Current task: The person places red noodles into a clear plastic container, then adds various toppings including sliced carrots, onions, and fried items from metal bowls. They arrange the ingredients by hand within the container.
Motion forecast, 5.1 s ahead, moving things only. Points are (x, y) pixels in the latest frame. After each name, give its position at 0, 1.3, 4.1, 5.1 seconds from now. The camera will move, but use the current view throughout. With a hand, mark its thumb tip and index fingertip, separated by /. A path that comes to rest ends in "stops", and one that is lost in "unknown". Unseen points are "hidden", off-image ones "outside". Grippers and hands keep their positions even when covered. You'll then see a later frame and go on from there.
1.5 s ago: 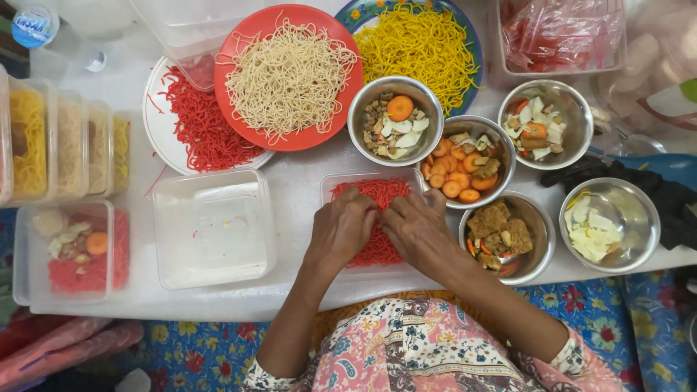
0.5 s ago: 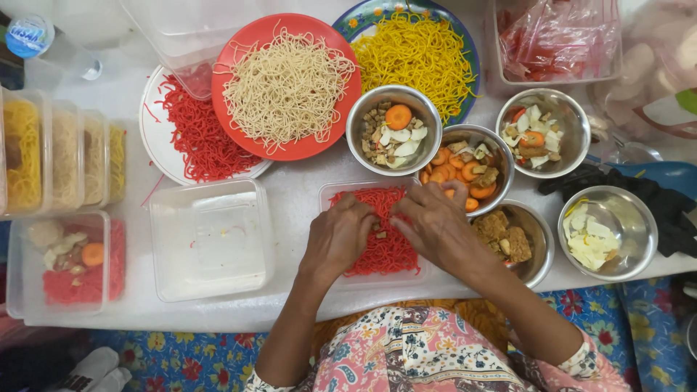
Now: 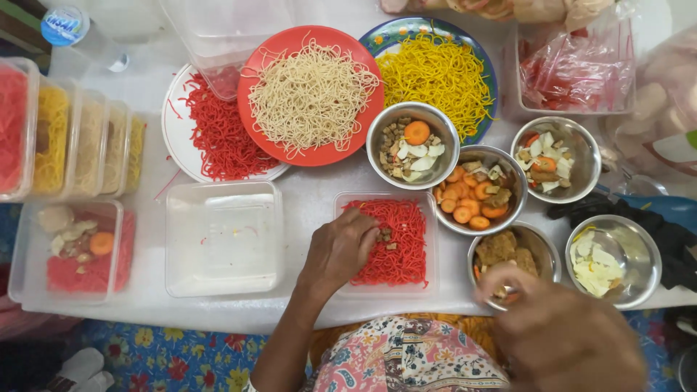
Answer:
left hand: (374, 231)/(378, 227) (382, 241)/(380, 239) (404, 167)/(401, 168) (406, 160)/(402, 160)

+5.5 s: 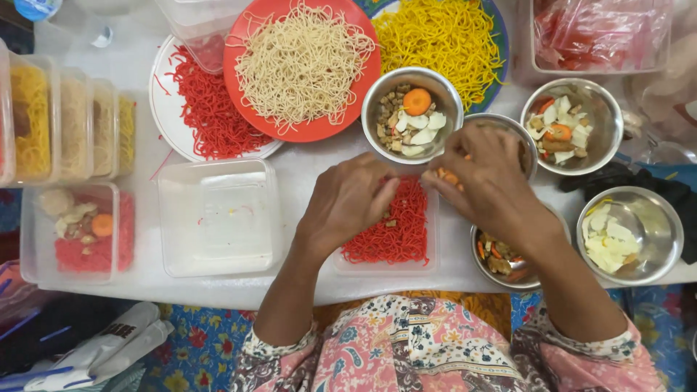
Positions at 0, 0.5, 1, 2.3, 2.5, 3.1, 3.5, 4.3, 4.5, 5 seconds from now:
round carrot slice: (416, 101) (416, 101) (416, 101) (410, 103) (411, 103) (424, 124) (396, 189) (398, 204) (397, 205) (399, 210)
left hand: (391, 183)/(390, 183) (383, 227)/(379, 224) (376, 230)/(375, 224) (363, 221)/(358, 223) (361, 218)/(354, 220) (357, 215)/(356, 216) (361, 223)/(362, 219) (365, 224)/(364, 219) (370, 224)/(367, 217) (380, 227)/(379, 217)
right hand: (430, 182)/(438, 170) (396, 230)/(401, 221) (401, 228)/(405, 219) (418, 101)/(411, 87) (416, 105)/(412, 87) (430, 127)/(429, 114) (397, 191)/(395, 180) (401, 204)/(395, 192) (402, 207)/(397, 194) (403, 219)/(402, 202)

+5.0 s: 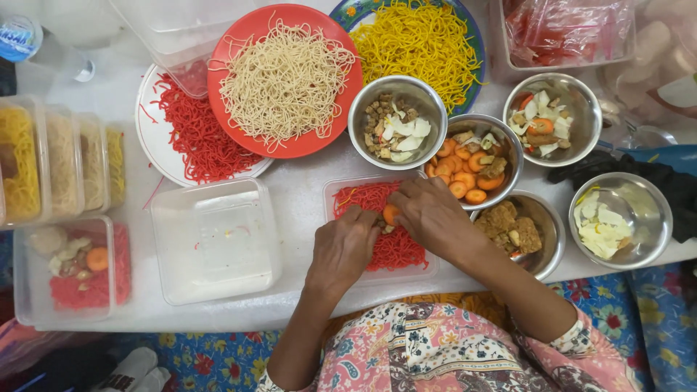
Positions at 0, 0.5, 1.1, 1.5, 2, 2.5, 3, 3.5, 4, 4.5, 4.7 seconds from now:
left hand: (375, 233)/(374, 223) (376, 231)/(374, 217) (363, 229)/(362, 216) (355, 227)/(354, 217) (351, 224)/(350, 214) (351, 217)/(351, 204) (376, 217)/(378, 207) (382, 223)/(383, 215) (362, 229)/(358, 230) (355, 230)/(350, 240) (351, 229)/(348, 240)
right hand: (398, 223)/(394, 206) (403, 223)/(400, 205) (385, 129)/(383, 125) (369, 131)/(364, 121) (361, 127)/(364, 121) (366, 152)/(362, 144) (379, 214)/(379, 205) (393, 226)/(392, 218) (376, 216)/(374, 206) (368, 213)/(368, 210) (370, 209)/(368, 207)

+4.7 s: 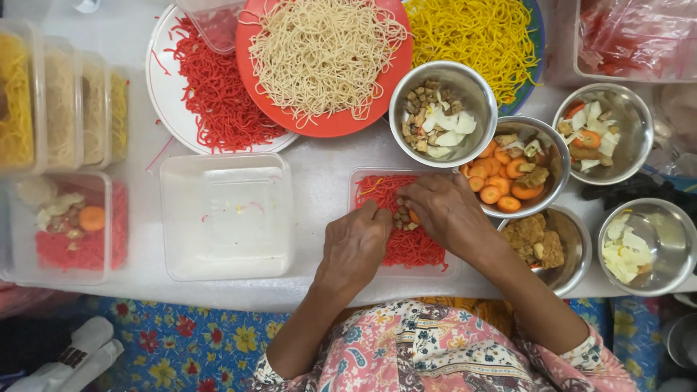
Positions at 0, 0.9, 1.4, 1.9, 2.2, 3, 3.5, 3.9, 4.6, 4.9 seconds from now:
small tan topping piece: hidden hidden hidden hidden hidden hidden hidden hidden (406, 198) (417, 211)
left hand: (383, 223)/(378, 233) (399, 229)/(393, 226) (405, 229)/(399, 217) (406, 232)/(403, 221) (412, 234)/(407, 224) (399, 224)/(391, 216) (390, 215)/(385, 206) (390, 213)/(384, 206) (409, 218)/(400, 193) (423, 227)/(423, 213)
right hand: (406, 203)/(404, 200) (409, 213)/(412, 209) (418, 227)/(417, 216) (425, 230)/(424, 222) (425, 235)/(428, 227) (446, 131)/(450, 136) (427, 117)/(425, 121) (425, 120)/(426, 117) (416, 203)/(416, 196) (426, 224)/(425, 216)

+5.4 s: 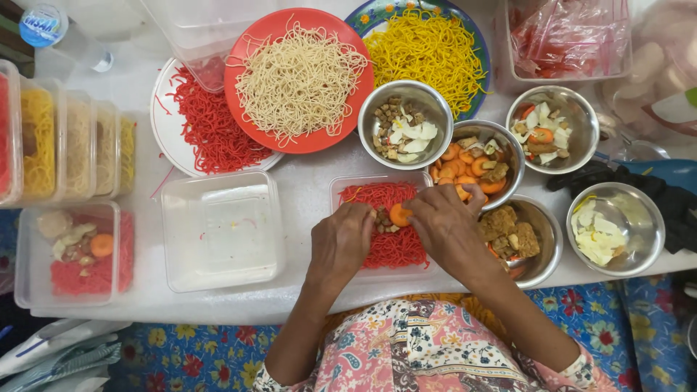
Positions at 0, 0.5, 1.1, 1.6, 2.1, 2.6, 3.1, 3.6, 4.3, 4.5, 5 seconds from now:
small greenish-brown topping piece: hidden hidden hidden hidden hidden hidden hidden hidden (419, 203) (408, 219) hidden
left hand: (372, 218)/(371, 216) (373, 220)/(371, 219) (375, 225)/(376, 216) (371, 210)/(368, 203) (379, 159)/(376, 155) (376, 117)/(377, 112) (387, 109)/(388, 108) (412, 136)/(412, 128) (377, 212)/(378, 201) (372, 218)/(373, 209) (370, 233)/(370, 229)
right hand: (412, 220)/(409, 210) (410, 223)/(404, 215) (406, 217)/(407, 208) (419, 149)/(419, 143) (423, 118)/(423, 112) (420, 117)/(423, 115) (431, 111)/(430, 113) (451, 123)/(453, 120) (424, 203)/(420, 197) (411, 223)/(407, 215) (380, 215)/(381, 210)

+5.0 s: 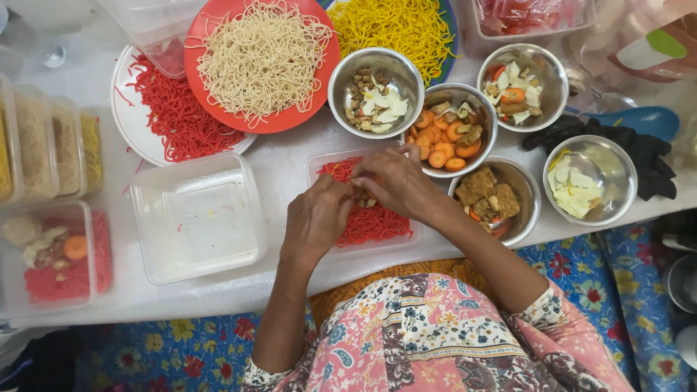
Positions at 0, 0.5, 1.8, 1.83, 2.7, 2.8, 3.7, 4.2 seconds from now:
left hand: (349, 203)/(348, 199) (342, 206)/(343, 202) (348, 186)/(346, 183) (348, 186)/(346, 183) (359, 188)/(356, 186) (365, 190)/(362, 188) (365, 188)/(365, 183) (372, 194)/(367, 191)
right hand: (356, 183)/(356, 178) (363, 188)/(362, 181) (367, 171)/(358, 172) (368, 171)/(358, 171) (387, 186)/(386, 180) (388, 187)/(386, 182) (384, 193)/(385, 188) (397, 182)/(400, 175)

